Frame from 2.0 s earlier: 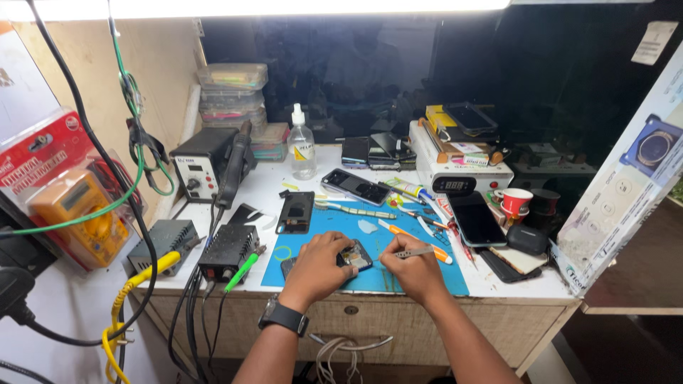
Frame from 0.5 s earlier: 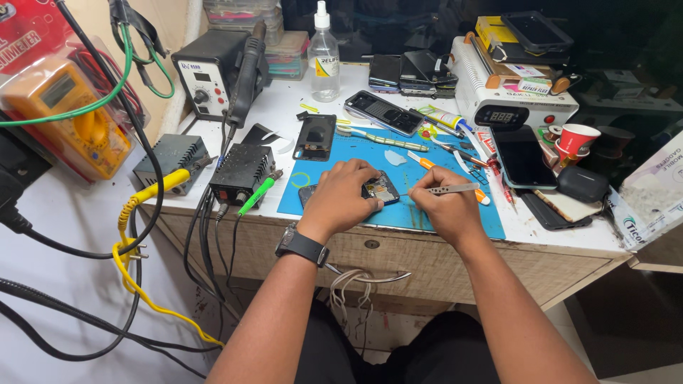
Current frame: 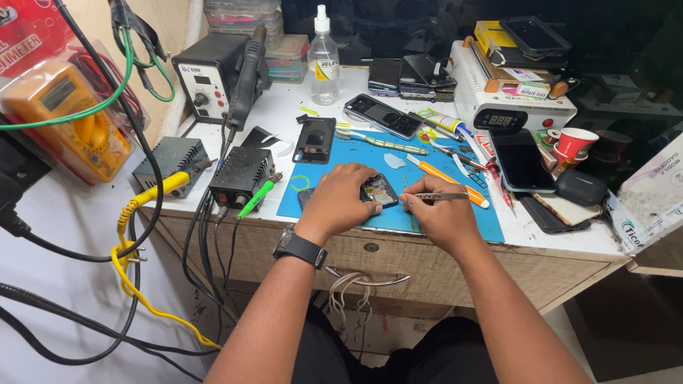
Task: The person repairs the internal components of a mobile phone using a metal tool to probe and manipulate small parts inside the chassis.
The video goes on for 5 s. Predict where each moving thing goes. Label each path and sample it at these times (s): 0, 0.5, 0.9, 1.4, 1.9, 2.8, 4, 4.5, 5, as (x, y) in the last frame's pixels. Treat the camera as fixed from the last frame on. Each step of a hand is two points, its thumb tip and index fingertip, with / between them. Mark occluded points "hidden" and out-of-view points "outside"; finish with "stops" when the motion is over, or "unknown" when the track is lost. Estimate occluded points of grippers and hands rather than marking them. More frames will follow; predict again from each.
metal tweezers: (435, 196) (431, 199) (458, 188) (446, 189) (440, 193) stops
opened blue smartphone with exposed circuitry: (354, 196) (355, 199) (358, 191) (347, 184) stops
left hand: (379, 210)/(374, 175) (378, 215)/(377, 178) (380, 209)/(387, 174) (386, 191)/(392, 180) stops
right hand: (405, 197)/(405, 199) (403, 193)/(402, 183) (428, 180)/(421, 178) (416, 189)/(422, 192) (414, 191)/(419, 192) stops

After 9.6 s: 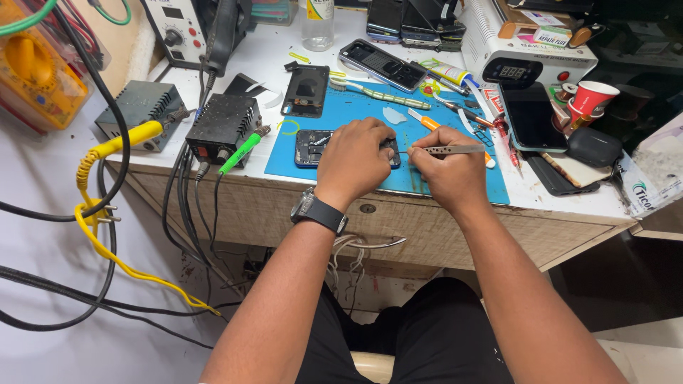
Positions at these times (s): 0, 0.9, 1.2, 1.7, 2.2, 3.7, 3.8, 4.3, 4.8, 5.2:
metal tweezers: (446, 149) (432, 148) (444, 148) (438, 147) (436, 145) (470, 143) (470, 144) (476, 148) (490, 130) (483, 131)
left hand: (391, 152)/(392, 138) (389, 151)/(393, 139) (389, 153)/(391, 134) (388, 152)/(390, 131) (389, 153)/(390, 133) (389, 148)/(396, 152) (398, 148)/(398, 147) (397, 108)/(394, 117) (387, 144)/(395, 146) (386, 145)/(394, 148)
right hand: (415, 150)/(416, 150) (405, 148)/(409, 142) (414, 148)/(414, 148) (405, 146)/(408, 141) (408, 145)/(408, 142) (441, 125)/(436, 126) (440, 128)/(436, 129) (443, 129)/(437, 128) (480, 103)/(448, 107) (477, 108)/(452, 112)

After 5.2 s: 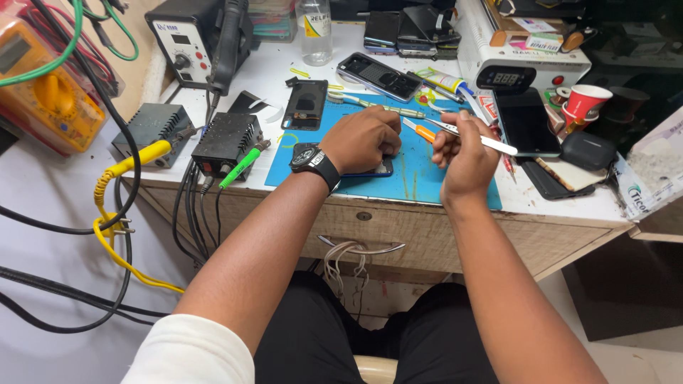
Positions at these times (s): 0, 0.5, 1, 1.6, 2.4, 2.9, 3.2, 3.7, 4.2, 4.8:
left hand: (383, 152)/(390, 155) (390, 137)/(390, 137) (382, 150)/(389, 155) (381, 162)/(387, 152) (385, 138)/(384, 132) (376, 157)/(375, 148) (380, 161)/(386, 149) (378, 154)/(388, 140) (369, 144)/(379, 144) (383, 147)/(386, 151)
right hand: (466, 114)/(444, 119) (459, 115)/(439, 122) (452, 115)/(435, 123) (456, 117)/(439, 124) stops

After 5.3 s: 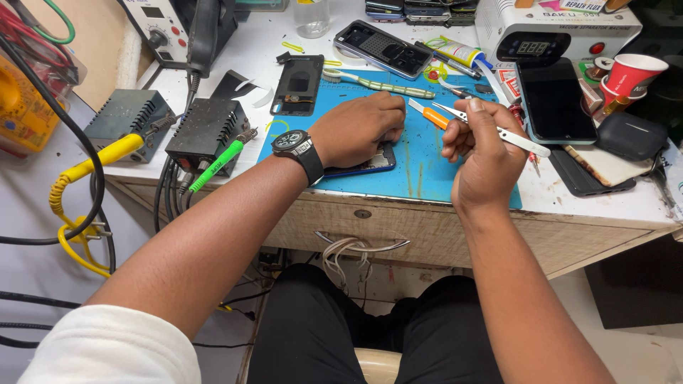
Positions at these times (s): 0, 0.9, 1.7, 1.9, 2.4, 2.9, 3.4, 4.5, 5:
metal tweezers: (495, 130) (496, 132) (492, 130) (487, 129) (451, 139) (457, 139) (457, 141) (458, 138) (456, 128)
left hand: (388, 138)/(389, 137) (393, 112)/(386, 114) (382, 77)/(377, 77) (384, 129)/(372, 101) (395, 182)/(386, 141) stops
right hand: (478, 102)/(459, 108) (479, 104)/(459, 109) (472, 104)/(455, 108) (463, 105)/(448, 110) (411, 140)/(417, 139) (419, 140)/(425, 145) (418, 139)/(427, 146) (417, 136)/(425, 142) (417, 130)/(422, 136)

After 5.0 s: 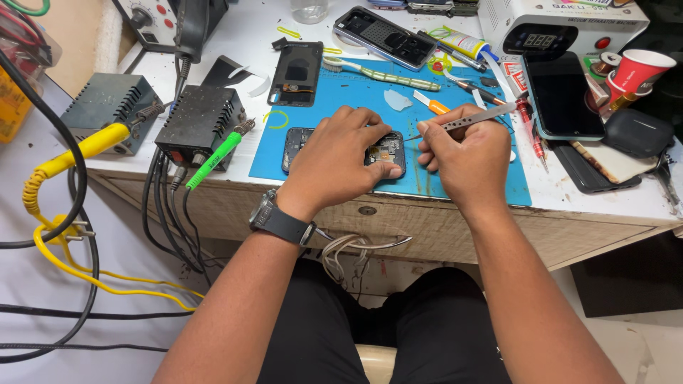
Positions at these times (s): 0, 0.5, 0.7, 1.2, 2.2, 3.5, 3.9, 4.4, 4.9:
metal tweezers: (463, 122) (465, 122) (462, 122) (452, 126) (447, 131) (464, 122) (461, 120) (470, 119) (453, 122)

